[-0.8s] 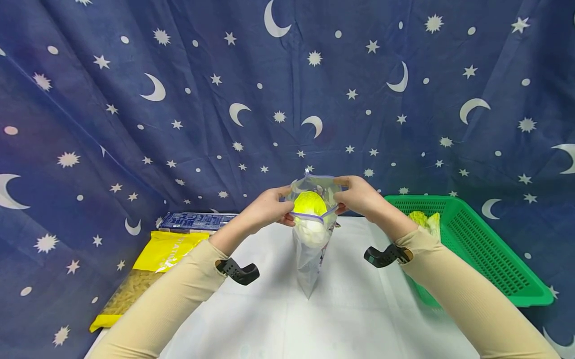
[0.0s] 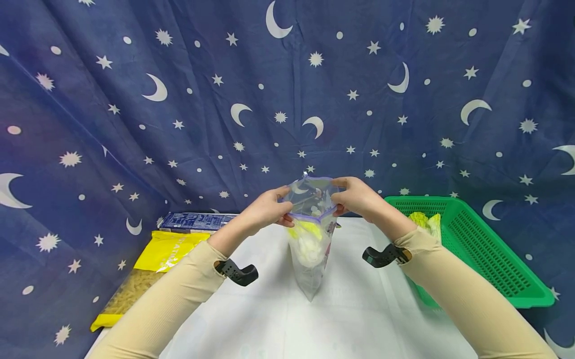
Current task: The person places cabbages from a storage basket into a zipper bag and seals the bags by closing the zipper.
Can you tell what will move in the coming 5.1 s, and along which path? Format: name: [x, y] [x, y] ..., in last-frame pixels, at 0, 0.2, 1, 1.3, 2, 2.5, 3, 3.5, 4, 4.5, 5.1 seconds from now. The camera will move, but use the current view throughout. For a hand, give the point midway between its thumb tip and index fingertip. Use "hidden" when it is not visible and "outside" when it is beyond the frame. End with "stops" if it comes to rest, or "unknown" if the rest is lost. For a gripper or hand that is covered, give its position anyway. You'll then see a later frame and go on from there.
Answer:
clear zipper bag with purple seal: [312, 236] [310, 236] [284, 228] [283, 236] [289, 244] [294, 247] [296, 251] [298, 253] stops
small napa cabbage: [308, 241] [308, 246] [269, 243] [263, 252] [270, 258] [273, 260] [275, 263] [276, 266] stops
left hand: [290, 198] [288, 196] [276, 187] [278, 197] [289, 211] [298, 214] [303, 218] [307, 222] [308, 224] stops
right hand: [331, 192] [329, 194] [314, 208] [311, 220] [324, 230] [326, 233] [337, 232] [376, 211] [413, 207] [438, 215] [436, 232]

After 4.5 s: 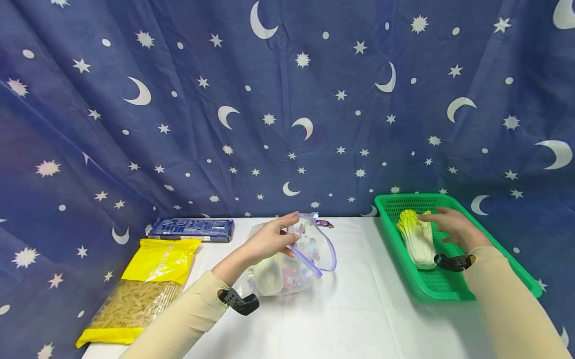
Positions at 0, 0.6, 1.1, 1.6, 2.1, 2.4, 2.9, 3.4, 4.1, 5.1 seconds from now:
small napa cabbage: [418, 239] [418, 239] [418, 239] [417, 239] [413, 238] [410, 237] [411, 236] [423, 228] [421, 211] [373, 214]
right hand: [428, 212] [427, 229] [426, 235] [425, 235] [419, 234] [415, 233] [416, 232] [430, 225] [427, 210] [381, 214]

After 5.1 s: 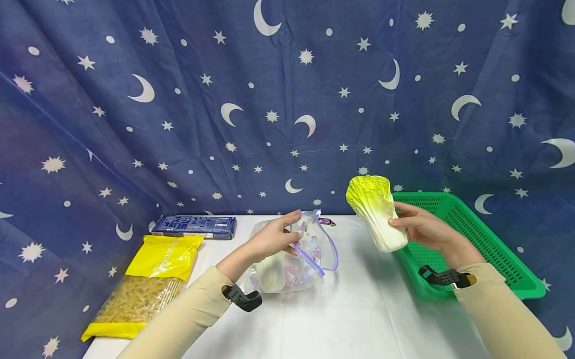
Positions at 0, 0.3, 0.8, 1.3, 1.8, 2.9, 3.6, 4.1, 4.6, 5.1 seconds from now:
small napa cabbage: [376, 212] [363, 219] [345, 235] [337, 246] [335, 252] [333, 258] [329, 253] [326, 250] [321, 246] [319, 248]
right hand: [384, 212] [371, 220] [353, 234] [344, 245] [337, 249] [333, 258] [324, 247] [324, 238] stops

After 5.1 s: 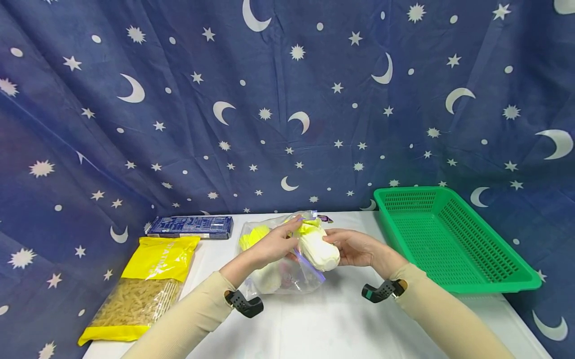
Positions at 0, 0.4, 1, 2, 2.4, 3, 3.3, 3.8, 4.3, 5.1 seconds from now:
clear zipper bag with purple seal: [285, 256] [287, 256] [289, 255] [291, 253] [292, 252] [292, 252] [291, 251] [289, 250] [287, 245] [291, 236]
small napa cabbage: [262, 262] [265, 261] [270, 258] [274, 256] [274, 255] [273, 255] [272, 255] [271, 257] [272, 257] [282, 254]
small napa cabbage: [315, 245] [316, 243] [314, 241] [312, 243] [312, 244] [310, 245] [307, 244] [303, 242] [296, 233] [294, 223]
left hand: [300, 231] [301, 233] [303, 236] [303, 233] [302, 231] [299, 230] [294, 229] [289, 227] [276, 218] [272, 205]
right hand: [320, 236] [322, 236] [321, 234] [318, 238] [321, 238] [332, 248] [328, 243] [325, 236] [319, 223] [320, 204]

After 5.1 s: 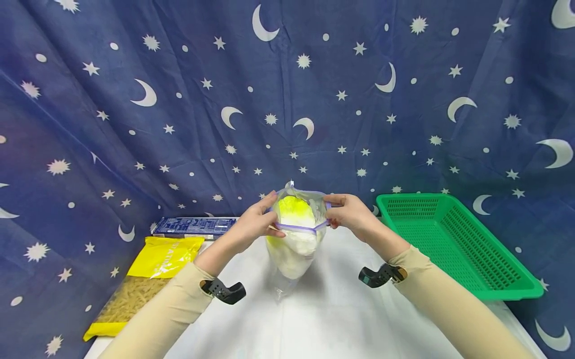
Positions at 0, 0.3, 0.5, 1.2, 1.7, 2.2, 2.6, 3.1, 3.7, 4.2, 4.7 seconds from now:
clear zipper bag with purple seal: [295, 238] [295, 236] [297, 236] [305, 232] [307, 233] [306, 232] [306, 235] [306, 233] [307, 233] [307, 234] [311, 230]
small napa cabbage: [285, 255] [287, 254] [290, 254] [302, 252] [305, 254] [306, 256] [307, 258] [306, 259] [306, 260] [306, 258] [308, 252]
small napa cabbage: [297, 225] [297, 224] [297, 223] [305, 228] [307, 233] [308, 235] [309, 238] [308, 238] [308, 239] [309, 239] [312, 232]
left hand: [277, 207] [275, 204] [275, 200] [278, 198] [280, 200] [280, 199] [282, 201] [284, 200] [278, 178] [283, 184] [270, 191]
right hand: [324, 207] [322, 202] [321, 198] [322, 190] [323, 193] [321, 190] [327, 194] [324, 224] [323, 227] [330, 225] [345, 212]

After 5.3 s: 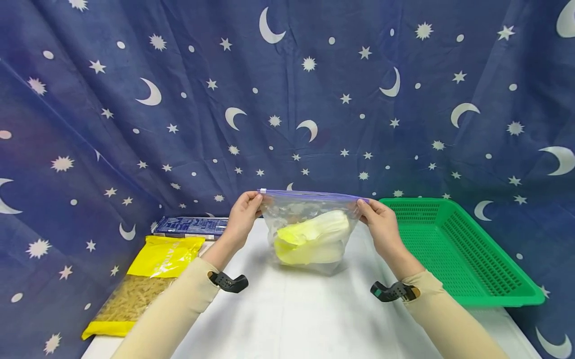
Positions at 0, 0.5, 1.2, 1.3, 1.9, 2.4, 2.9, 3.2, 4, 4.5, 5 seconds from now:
clear zipper bag with purple seal: [310, 231] [310, 234] [312, 240] [312, 241] [314, 241] stops
small napa cabbage: [309, 254] [310, 260] [314, 267] stops
small napa cabbage: [313, 229] [315, 231] [318, 237] [318, 238] [319, 238] [318, 242] stops
left hand: [262, 196] [259, 199] [262, 205] [262, 206] [265, 206] [268, 206] [267, 206] [268, 207] stops
right hand: [355, 201] [355, 198] [356, 202] [356, 203] [358, 192] [309, 187] [274, 201] [272, 204] [284, 207] stops

